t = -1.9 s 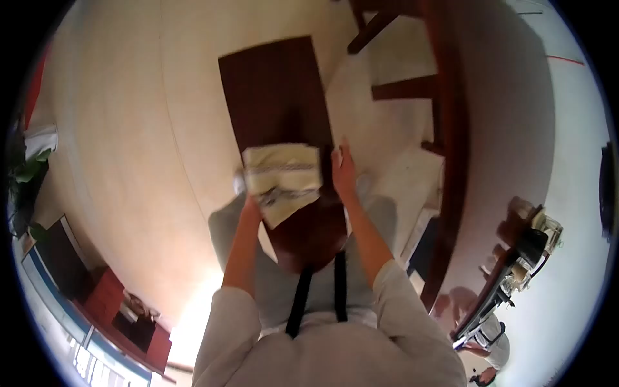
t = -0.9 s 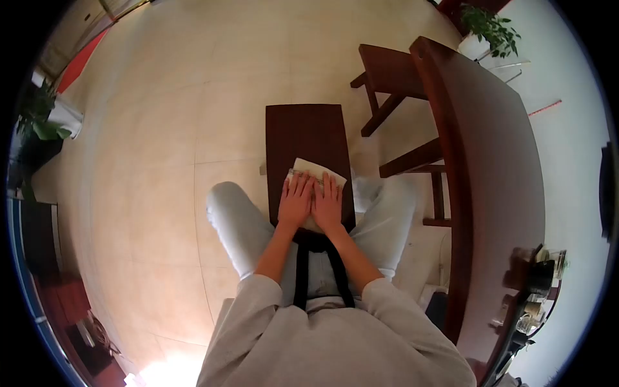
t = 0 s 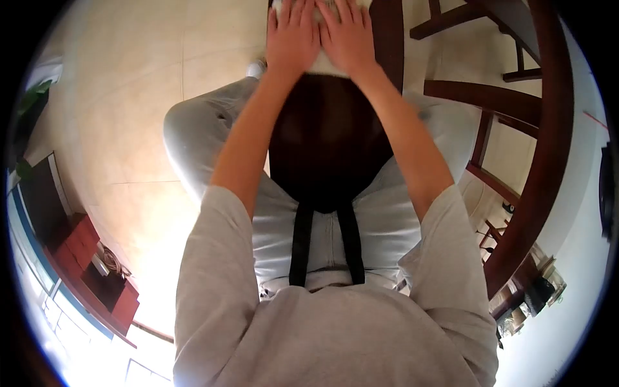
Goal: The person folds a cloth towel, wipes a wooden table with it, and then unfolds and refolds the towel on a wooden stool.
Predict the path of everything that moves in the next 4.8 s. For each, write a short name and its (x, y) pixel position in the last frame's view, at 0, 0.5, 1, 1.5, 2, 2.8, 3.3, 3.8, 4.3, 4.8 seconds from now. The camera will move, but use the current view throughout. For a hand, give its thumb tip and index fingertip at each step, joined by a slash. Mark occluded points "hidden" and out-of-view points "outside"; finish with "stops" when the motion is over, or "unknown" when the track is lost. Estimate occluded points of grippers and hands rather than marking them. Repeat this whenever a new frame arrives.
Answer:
cream towel with gray patterned bands: (321, 34) (279, 113) (348, 121) (367, 94) (328, 23) (332, 69) (340, 59) (339, 71) (340, 15) (349, 57)
left hand: (315, 23)/outside (218, 178)/(196, 157) (279, 185)/(241, 158) (291, 97)/(273, 85) (302, 35)/(303, 22) (310, 43)/(313, 19) (301, 40)/(304, 20) (309, 53)/(312, 24) (310, 17)/outside (325, 66)/(333, 36)
right hand: (321, 31)/(323, 7) (275, 139)/(267, 105) (317, 134)/(309, 105) (343, 116)/(344, 81) (311, 37)/(305, 9) (324, 61)/(321, 35) (349, 50)/(349, 20) (353, 71)/(352, 28) (372, 20)/outside (366, 87)/(360, 59)

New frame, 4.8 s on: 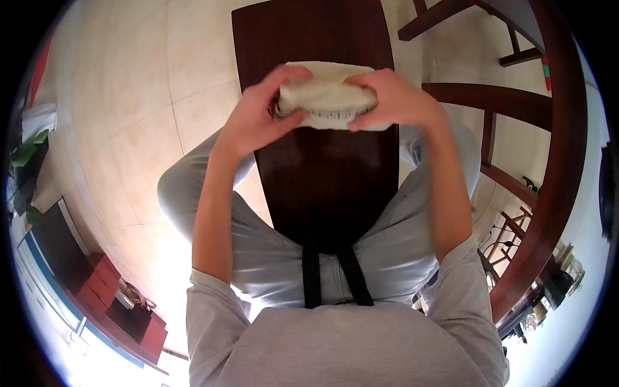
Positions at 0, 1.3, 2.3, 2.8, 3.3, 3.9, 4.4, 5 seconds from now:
cream towel with gray patterned bands: (331, 96) (320, 62) (304, 44) (309, 52) (314, 145) (318, 176) (319, 177) (294, 57)
left hand: (305, 115)/(308, 78) (292, 80)/(297, 44) (285, 74)/(277, 27) (280, 71)/(264, 35) (295, 158)/(297, 127) (307, 191)/(312, 154) (315, 184)/(321, 150) (305, 64)/(302, 33)
right hand: (356, 126)/(345, 92) (343, 69)/(333, 34) (337, 50)/(326, 17) (335, 63)/(343, 13) (343, 157)/(336, 126) (331, 183)/(332, 154) (329, 176)/(323, 154) (296, 61)/(300, 42)

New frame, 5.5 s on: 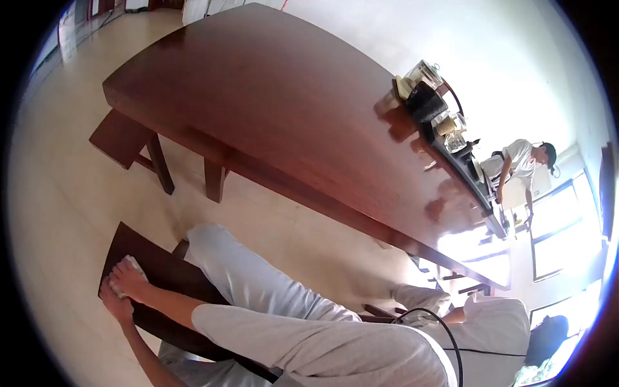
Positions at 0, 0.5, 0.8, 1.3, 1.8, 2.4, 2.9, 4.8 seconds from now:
cream towel with gray patterned bands: (123, 278) (172, 314) (135, 304) (176, 320) (180, 314) (137, 293) (113, 276) (124, 275)
left hand: (121, 289)/(106, 276) (178, 327)/(158, 316) (133, 316)/(112, 298) (188, 339)/(176, 328) (164, 311)/(162, 312) (119, 287)/(120, 289) (95, 271)/(98, 274) (94, 264)/(96, 268)
right hand: (124, 286)/(120, 280) (176, 313)/(162, 308) (135, 298)/(130, 293) (201, 319)/(182, 311) (165, 305)/(165, 301) (122, 278)/(125, 277) (97, 260)/(100, 259) (97, 255)/(102, 252)

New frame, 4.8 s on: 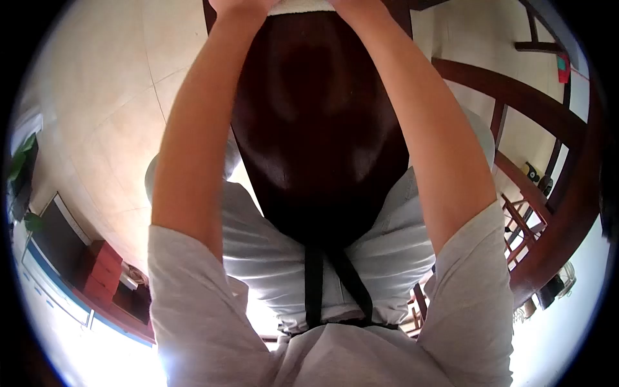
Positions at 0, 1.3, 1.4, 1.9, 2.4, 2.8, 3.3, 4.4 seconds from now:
cream towel with gray patterned bands: (302, 6) (359, 96) (360, 63) outside (355, 70) (340, 161) (326, 123) (337, 151)
left hand: outside (355, 60)/(346, 53) (357, 23)/(350, 19) outside (351, 32)/(344, 28) (334, 136)/(326, 131) (324, 89)/(317, 84) (321, 113)/(310, 115)
right hand: outside (380, 65)/(382, 64) (382, 31)/(383, 32) outside (374, 37)/(377, 34) (352, 131)/(357, 125) (346, 92)/(348, 86) (352, 115)/(357, 124)

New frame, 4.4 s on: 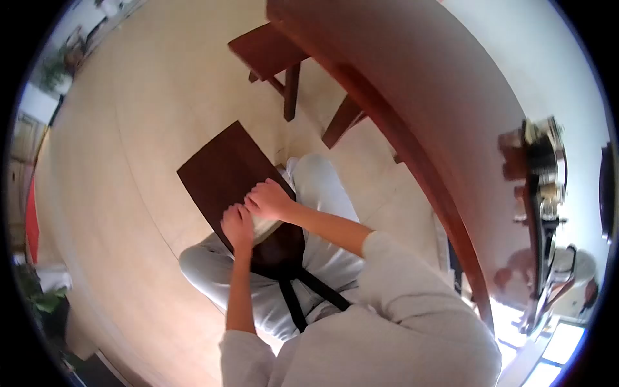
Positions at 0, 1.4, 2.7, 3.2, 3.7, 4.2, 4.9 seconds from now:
cream towel with gray patterned bands: (259, 219) (342, 15) (518, 208) (516, 258) (487, 130) (327, 33) (514, 252)
left hand: (241, 206)/(242, 211) (199, 238)/(196, 240) (187, 255)/(186, 255) (189, 241)/(185, 242) (191, 236)/(187, 239) (194, 233)/(191, 238) (191, 237)/(187, 240)
right hand: (249, 198)/(257, 201) (311, 13)/outside (513, 202)/(527, 200) (517, 239)/(528, 245) (471, 113)/(489, 106) (303, 38)/(308, 12) (514, 248)/(525, 254)

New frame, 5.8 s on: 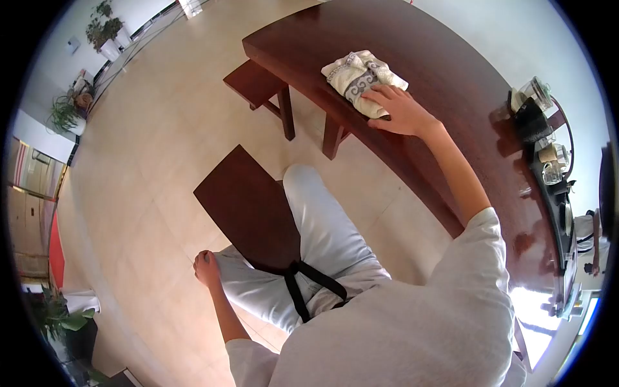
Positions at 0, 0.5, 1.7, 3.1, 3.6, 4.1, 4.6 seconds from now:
cream towel with gray patterned bands: (364, 83) (346, 72) (279, 54) (286, 56) (259, 38) (292, 67) (456, 208)
left hand: (209, 253)/(207, 253) (211, 245)/(210, 248) (211, 240)/(211, 246) (210, 239)/(209, 244) (205, 241)/(205, 245) (206, 244)/(207, 249) (208, 247)/(205, 250)
right hand: (374, 117)/(365, 96) (328, 85)/(324, 63) (271, 73)/(260, 60) (275, 66)/(268, 40) (247, 45)/(244, 26) (289, 76)/(271, 52) (450, 231)/(453, 201)

